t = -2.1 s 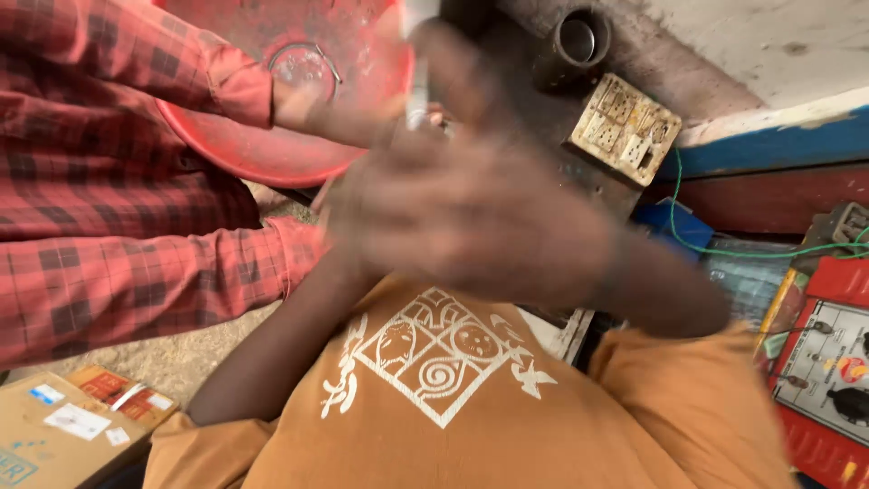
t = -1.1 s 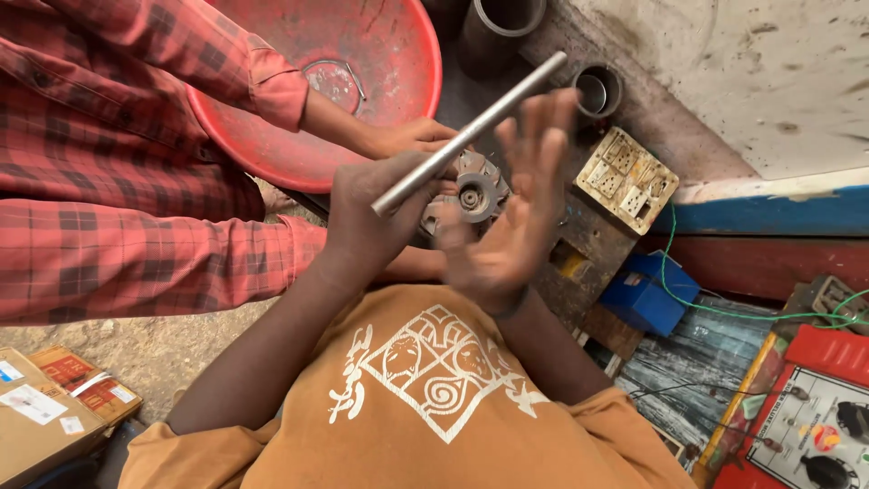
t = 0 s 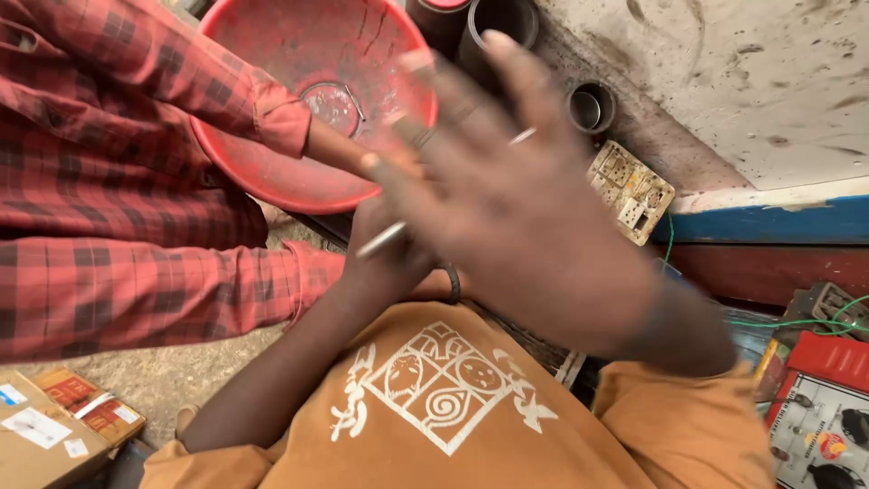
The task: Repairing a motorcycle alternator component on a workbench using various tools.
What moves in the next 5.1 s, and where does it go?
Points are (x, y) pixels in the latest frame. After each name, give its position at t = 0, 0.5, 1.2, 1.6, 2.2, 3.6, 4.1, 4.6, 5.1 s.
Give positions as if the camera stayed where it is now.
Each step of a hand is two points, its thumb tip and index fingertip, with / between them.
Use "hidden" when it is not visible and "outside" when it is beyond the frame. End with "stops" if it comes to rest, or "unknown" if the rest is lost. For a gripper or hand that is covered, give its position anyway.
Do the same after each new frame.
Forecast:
metal T-handle socket wrench: (441, 194) (511, 167) (499, 181) (470, 179) (492, 142) (493, 152) (492, 164) (498, 170) (511, 159)
left hand: (450, 212)/(462, 182) (462, 204)/(467, 191) (484, 247)/(486, 206) (460, 239)/(462, 197) (448, 185)/(451, 169) (440, 209)/(461, 159) (448, 208)/(468, 171) (441, 212)/(458, 183) (452, 203)/(469, 172)
right hand: (419, 225)/(427, 198) (454, 150)/(448, 170) (432, 184)/(413, 146) (410, 241)/(382, 182) (467, 150)/(446, 144) (439, 212)/(440, 205) (438, 213)/(438, 212) (438, 211)/(441, 208) (442, 211)/(441, 200)

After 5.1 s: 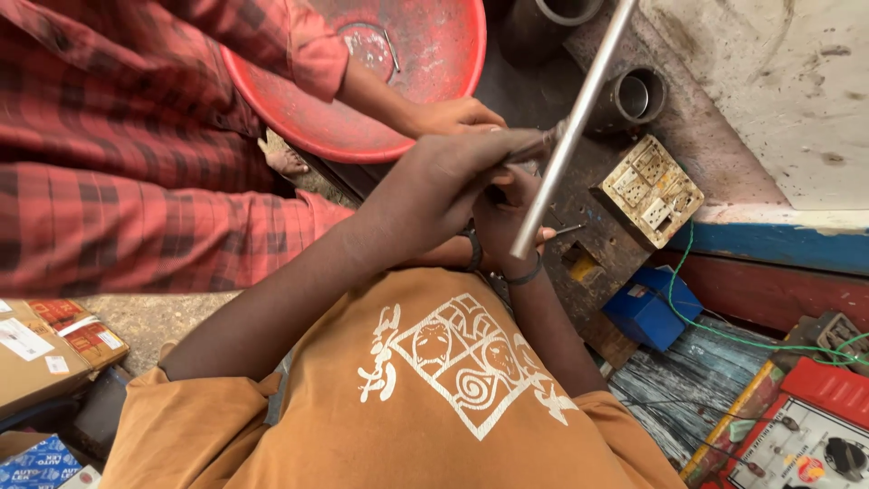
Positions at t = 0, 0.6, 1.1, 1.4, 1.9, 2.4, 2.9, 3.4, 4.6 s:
metal T-handle socket wrench: (566, 133) (555, 132) (558, 134) (551, 158) (562, 134) (703, 107) (779, 163) (712, 160) (767, 154)
left hand: (502, 173)/(530, 141) (516, 176)/(536, 142) (497, 181)/(532, 157) (515, 174)/(519, 139) (497, 173)/(532, 141) (584, 145)/(631, 115) (720, 174)/(765, 147) (697, 173)/(722, 144) (767, 109)/(766, 134)
right hand: (472, 178)/(474, 166) (472, 170)/(483, 166) (474, 174)/(476, 173) (478, 176)/(473, 167) (472, 175)/(477, 173) (536, 165)/(535, 169) (609, 183)/(600, 187) (583, 181)/(576, 177) (860, 197)/(798, 144)

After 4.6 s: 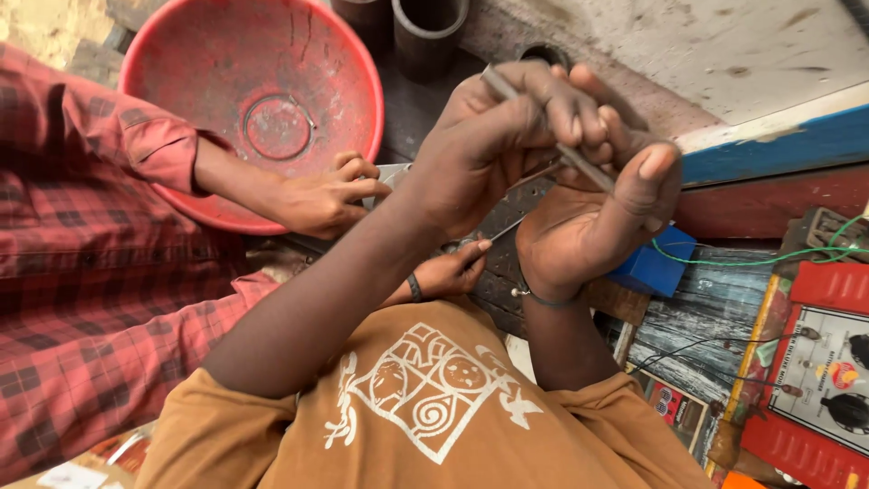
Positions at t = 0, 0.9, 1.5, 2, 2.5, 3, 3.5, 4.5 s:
metal T-handle socket wrench: (568, 153) hidden hidden hidden (576, 174) (541, 161) (594, 155) (608, 174)
left hand: (545, 114)/(554, 139) (570, 65)/(511, 167) (546, 83)/(512, 189) (517, 110)/(506, 201) (603, 241)/(614, 226) (513, 195)/(531, 173) (526, 196)/(548, 174) (504, 222)/(522, 195)
right hand: (666, 163)/(596, 128) (649, 192)/(610, 127) (649, 173)/(623, 144) (650, 135)/(601, 125) (565, 121)/(530, 169) (524, 198)/(528, 123) (599, 178)/(603, 199) (523, 231)/(515, 185)

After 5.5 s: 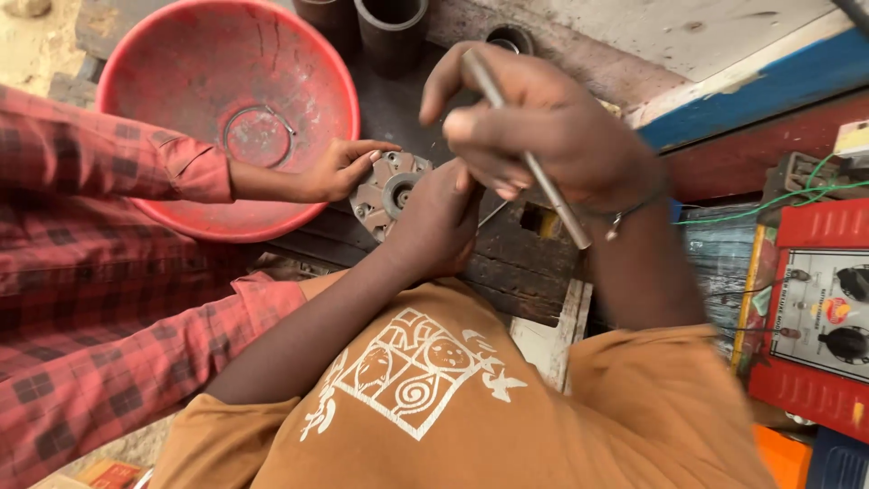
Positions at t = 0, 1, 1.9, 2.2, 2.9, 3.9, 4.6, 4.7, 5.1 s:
metal T-handle socket wrench: (525, 153) (519, 161) (524, 147) (519, 155) (506, 148) (503, 142) (514, 132) stops
left hand: (486, 188)/(501, 176) (473, 196)/(481, 170) (472, 197)/(479, 158) (471, 191)/(471, 171) (459, 196)/(483, 159) (460, 183)/(468, 146) (463, 188)/(476, 151) (468, 186)/(480, 149) (467, 182)/(475, 141)
right hand: (459, 125)/(438, 122) (490, 176)/(486, 157) (473, 153)/(487, 119) (479, 161)/(481, 113) (486, 161)/(472, 120) (489, 156)/(474, 119) (480, 143)/(470, 110) (480, 144)/(467, 111) (469, 140)/(461, 112)

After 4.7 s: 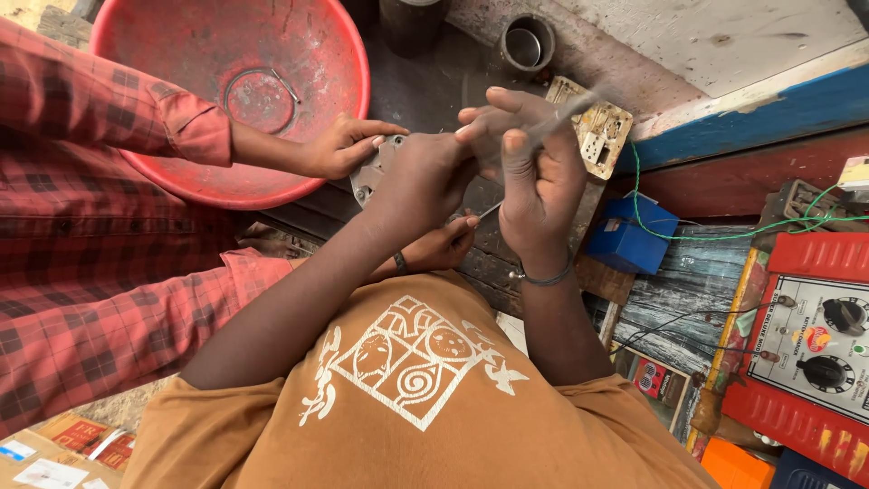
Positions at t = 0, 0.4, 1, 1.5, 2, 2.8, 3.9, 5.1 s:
metal T-handle socket wrench: (540, 130) (540, 129) (539, 137) (603, 127) (571, 191) (524, 202) (572, 161) (498, 215)
left hand: (481, 178)/(498, 141) (481, 174)/(496, 132) (496, 174)/(482, 138) (494, 178)/(489, 160) (468, 228)/(466, 209) (423, 126)/(463, 123) (561, 215)/(581, 203) (518, 202)/(525, 180)
right hand: (510, 138)/(497, 100) (496, 132)/(490, 101) (492, 141)/(483, 111) (586, 147)/(518, 133) (589, 217)/(502, 205) (527, 219)/(471, 206) (506, 215)/(501, 174) (463, 129)/(440, 143)

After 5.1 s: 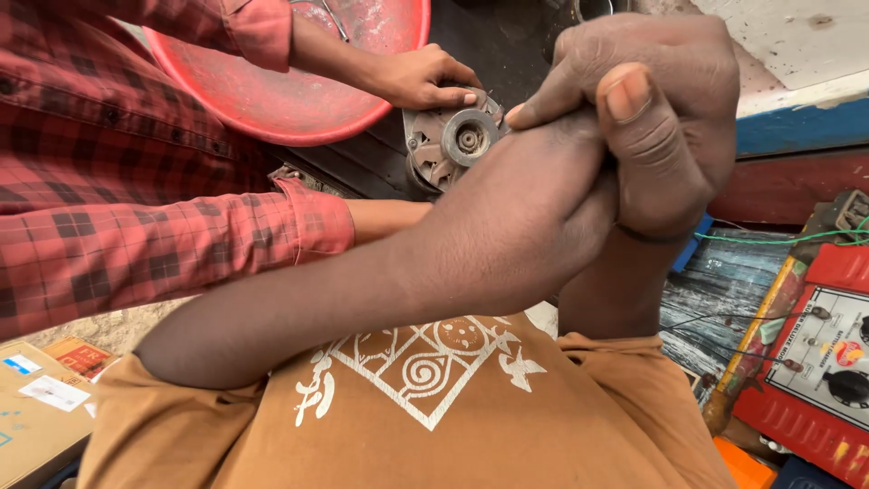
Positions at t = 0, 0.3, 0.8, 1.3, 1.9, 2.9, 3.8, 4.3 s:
metal T-handle socket wrench: (588, 191) (563, 208) (561, 192) (508, 221) hidden (628, 153) (640, 200) (536, 236)
left hand: (613, 180)/(622, 158) (573, 205)/(546, 146) (530, 219)/(538, 212) (514, 247)/(527, 229) (521, 187)/(535, 165) (547, 190)/(555, 183) (524, 199)/(537, 203) (525, 196)/(551, 208)
right hand: (638, 75)/(553, 96) (613, 78)/(480, 73) (491, 227)/(559, 57) (562, 386)/(565, 337) (387, 179)/(451, 195) (421, 134)/(475, 158) (441, 178)/(497, 200) (588, 77)/(595, 153)

